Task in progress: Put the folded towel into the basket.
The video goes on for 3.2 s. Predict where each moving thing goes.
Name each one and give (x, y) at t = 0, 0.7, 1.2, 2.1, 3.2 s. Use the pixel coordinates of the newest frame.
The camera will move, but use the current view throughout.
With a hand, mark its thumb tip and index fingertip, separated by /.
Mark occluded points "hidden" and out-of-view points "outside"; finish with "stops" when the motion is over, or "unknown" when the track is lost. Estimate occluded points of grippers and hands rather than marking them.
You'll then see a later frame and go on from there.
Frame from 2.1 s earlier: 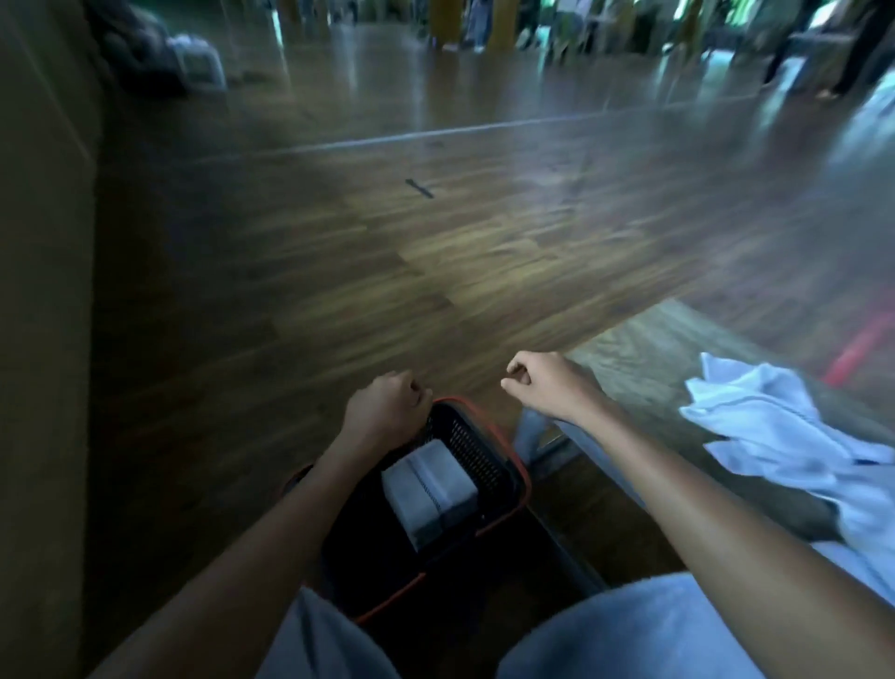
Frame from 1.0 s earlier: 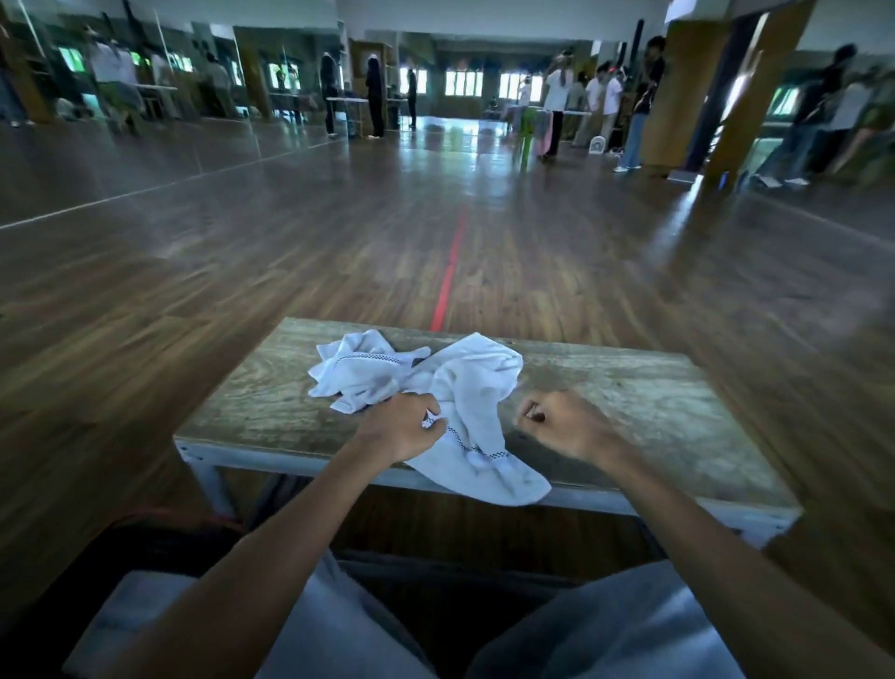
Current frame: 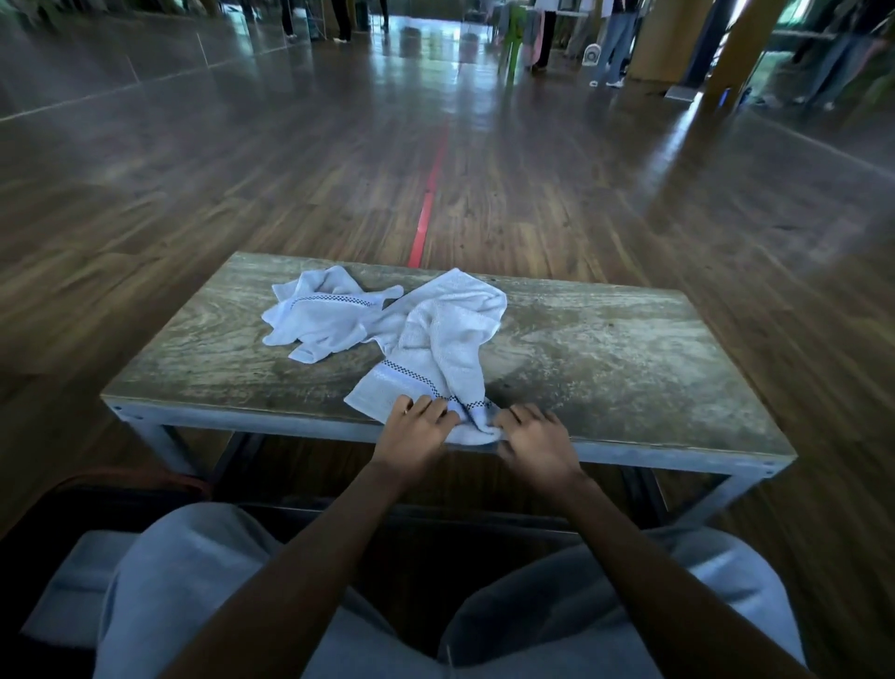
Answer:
white towel with checkered stripe: (436, 353) (467, 270) (487, 136) (518, 63) (500, 298)
left hand: (435, 455)/(440, 432) (407, 185)/(402, 189) outside outside (396, 196)/(404, 201)
right hand: (512, 456)/(509, 439) (577, 179)/(559, 181) outside outside (637, 211)/(618, 209)

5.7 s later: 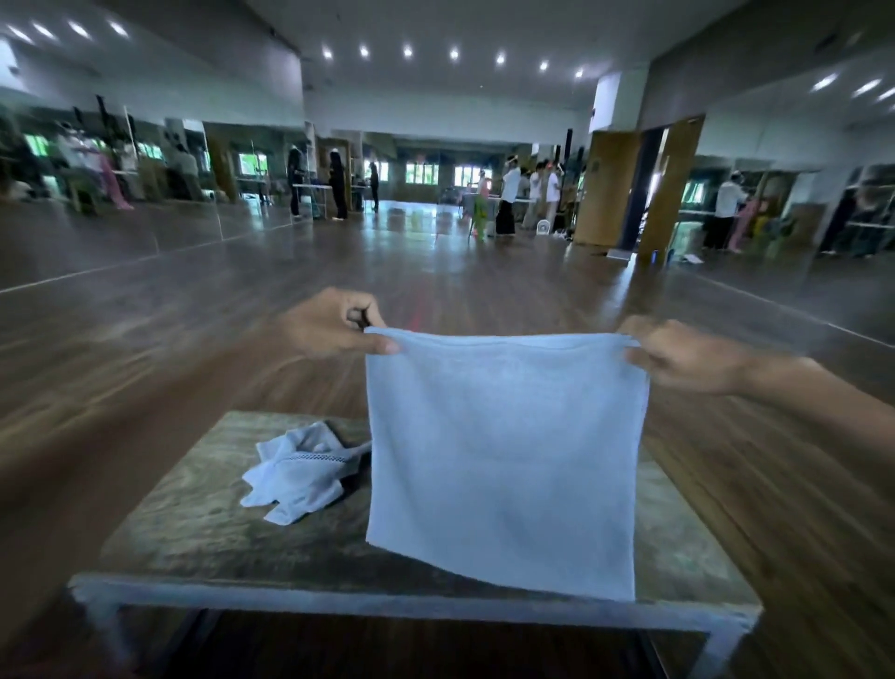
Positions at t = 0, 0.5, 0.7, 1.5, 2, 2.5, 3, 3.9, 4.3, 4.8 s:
white towel with checkered stripe: (503, 459) (503, 451) (490, 463) (472, 492) (470, 514) (471, 514) (467, 536) (487, 464) (473, 562) (466, 545)
left hand: (400, 346)/(377, 337) (380, 358)/(380, 351) (377, 374)/(371, 362) (382, 440)/(385, 442) (385, 542)/(386, 541) (388, 545)/(385, 547) (389, 610)/(376, 565) (383, 429)/(384, 422) (370, 508)/(380, 502) (381, 492)/(384, 495)
right hand: (610, 351)/(626, 354) (622, 359)/(630, 377) (619, 383)/(614, 394) (575, 454)/(562, 452) (567, 547)/(555, 541) (567, 536)/(553, 527) (550, 616)/(553, 568) (590, 451)/(585, 448) (575, 516)/(564, 512) (540, 501)/(533, 499)

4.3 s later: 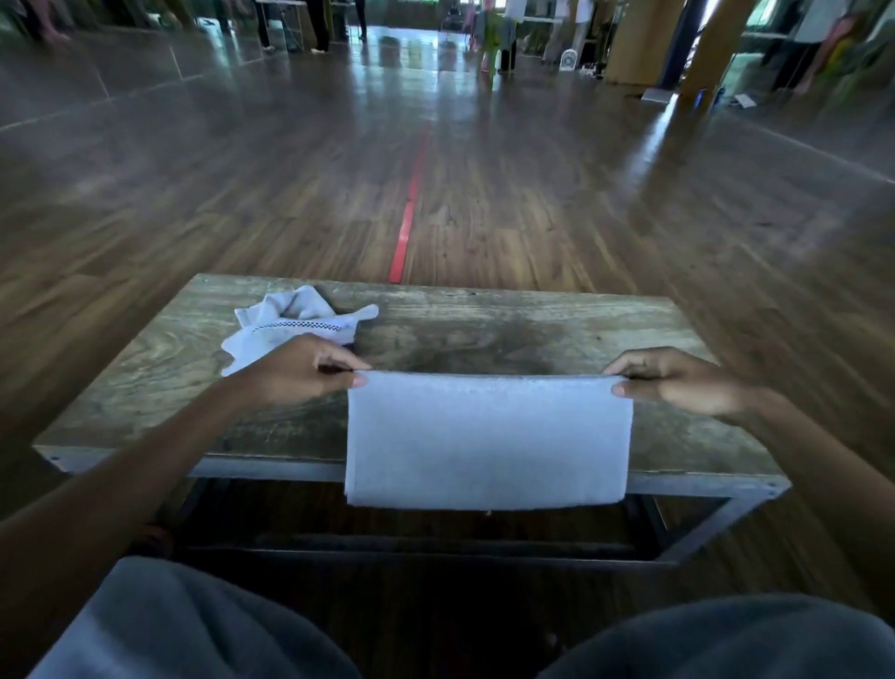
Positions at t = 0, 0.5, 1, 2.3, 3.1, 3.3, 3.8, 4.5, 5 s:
white towel with checkered stripe: (488, 438) (477, 415) (473, 400) (471, 402) (475, 391) (457, 377) (428, 386) (440, 406) (477, 426)
left hand: (363, 380)/(375, 374) (380, 362)/(383, 364) (439, 367)/(437, 339) (543, 415)/(532, 406) (557, 397)/(562, 394) (524, 378)/(503, 374) (392, 395)/(375, 392) (371, 401)/(364, 412) (432, 379)/(429, 377)
right hand: (612, 390)/(599, 384) (562, 370)/(554, 368) (504, 364)/(505, 348) (574, 364)/(573, 357) (563, 339)/(553, 332) (534, 318)/(525, 316) (408, 340)/(405, 335) (420, 359)/(408, 359) (511, 391)/(521, 384)

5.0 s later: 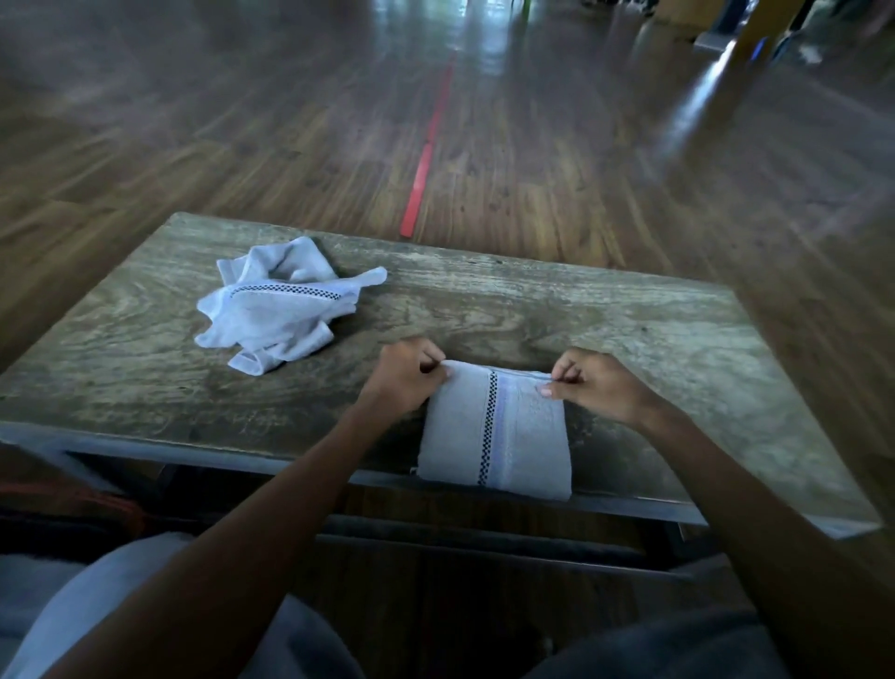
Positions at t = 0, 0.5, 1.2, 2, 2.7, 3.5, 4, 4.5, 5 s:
white towel with checkered stripe: (496, 430) (511, 422) (516, 420) (514, 422) (506, 408) (506, 408) (506, 407) (510, 402) (509, 400)
left hand: (447, 369)/(443, 367) (448, 362)/(450, 367) (463, 359)/(463, 365) (465, 357)/(463, 365) (463, 456)/(462, 439) (468, 447)/(468, 466) (465, 444)/(449, 466) (517, 415)/(507, 386) (527, 416)/(496, 364)
right hand: (541, 392)/(553, 384) (550, 369)/(552, 371) (559, 351)/(550, 357) (509, 383)/(518, 353) (474, 417)/(483, 363) (479, 398)/(484, 358) (480, 395)/(484, 358) (574, 432)/(578, 442) (559, 429)/(558, 441)

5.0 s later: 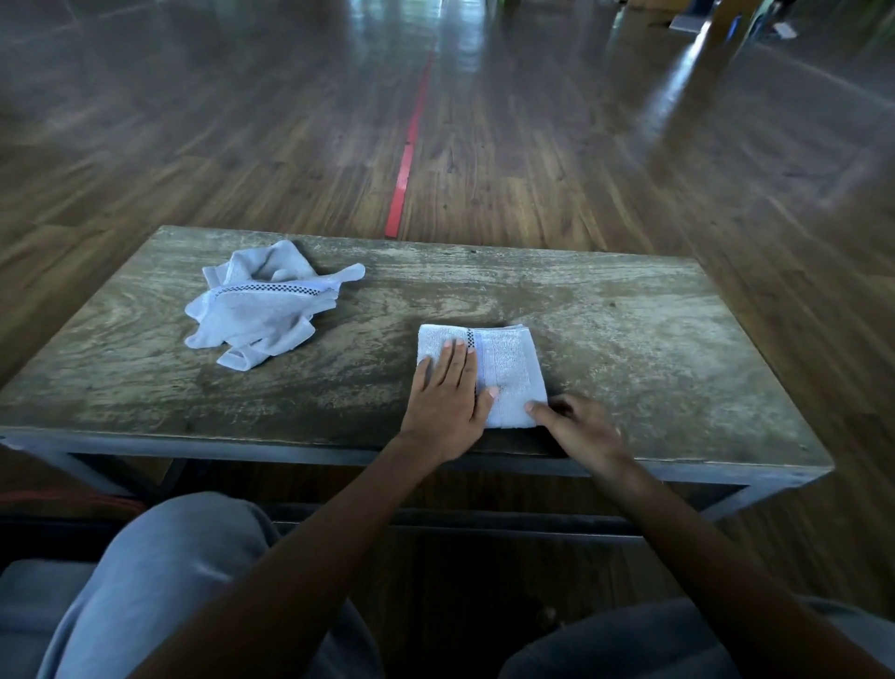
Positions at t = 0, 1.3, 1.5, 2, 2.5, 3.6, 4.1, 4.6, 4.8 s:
left hand: (495, 388)/(468, 344) (492, 384)/(465, 343) (490, 386)/(466, 344) (442, 332)/(439, 318) (443, 336)/(440, 323) (439, 324)/(440, 318) (498, 355)/(500, 327) (497, 352)/(500, 326) (470, 337)/(466, 307)
right hand: (524, 397)/(529, 411) (519, 392)/(524, 401) (528, 377)/(546, 426) (510, 335)/(511, 325) (514, 325)/(514, 316) (503, 343)/(509, 334) (525, 382)/(526, 347) (538, 396)/(547, 366) (522, 359)/(536, 326)

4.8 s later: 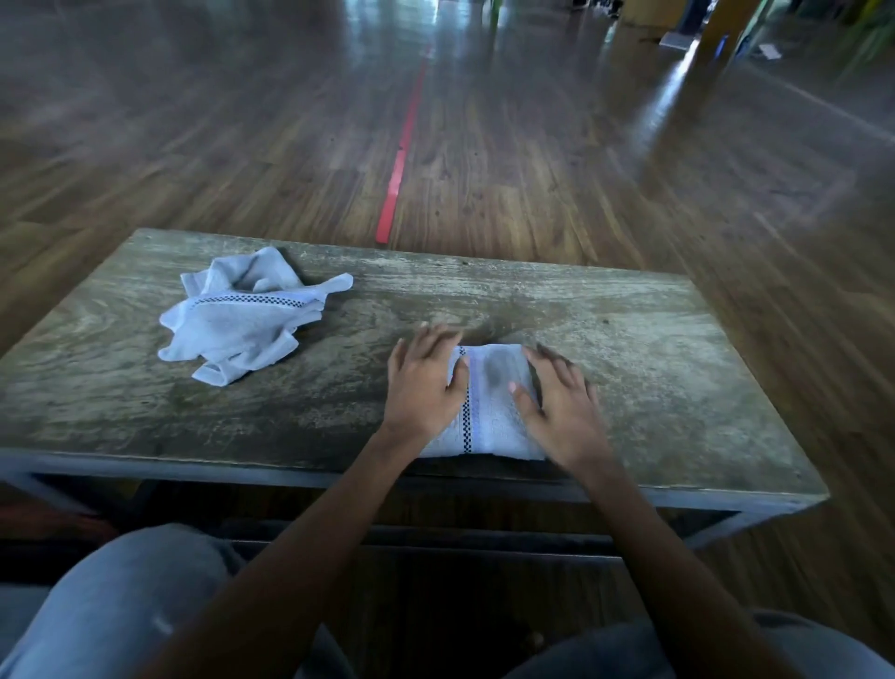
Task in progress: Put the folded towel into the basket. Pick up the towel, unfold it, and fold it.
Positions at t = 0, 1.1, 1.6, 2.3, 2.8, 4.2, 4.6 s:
white towel with checkered stripe: (478, 400) (423, 419) outside outside outside outside outside
left hand: (461, 356)/(457, 324) (355, 412)/(345, 369) outside outside outside (98, 444)/(108, 440) (196, 353)/(192, 322)
right hand: (515, 381)/(530, 345) (488, 394)/(485, 362) outside outside (10, 596)/outside (227, 403)/(244, 400) (277, 345)/(281, 338)

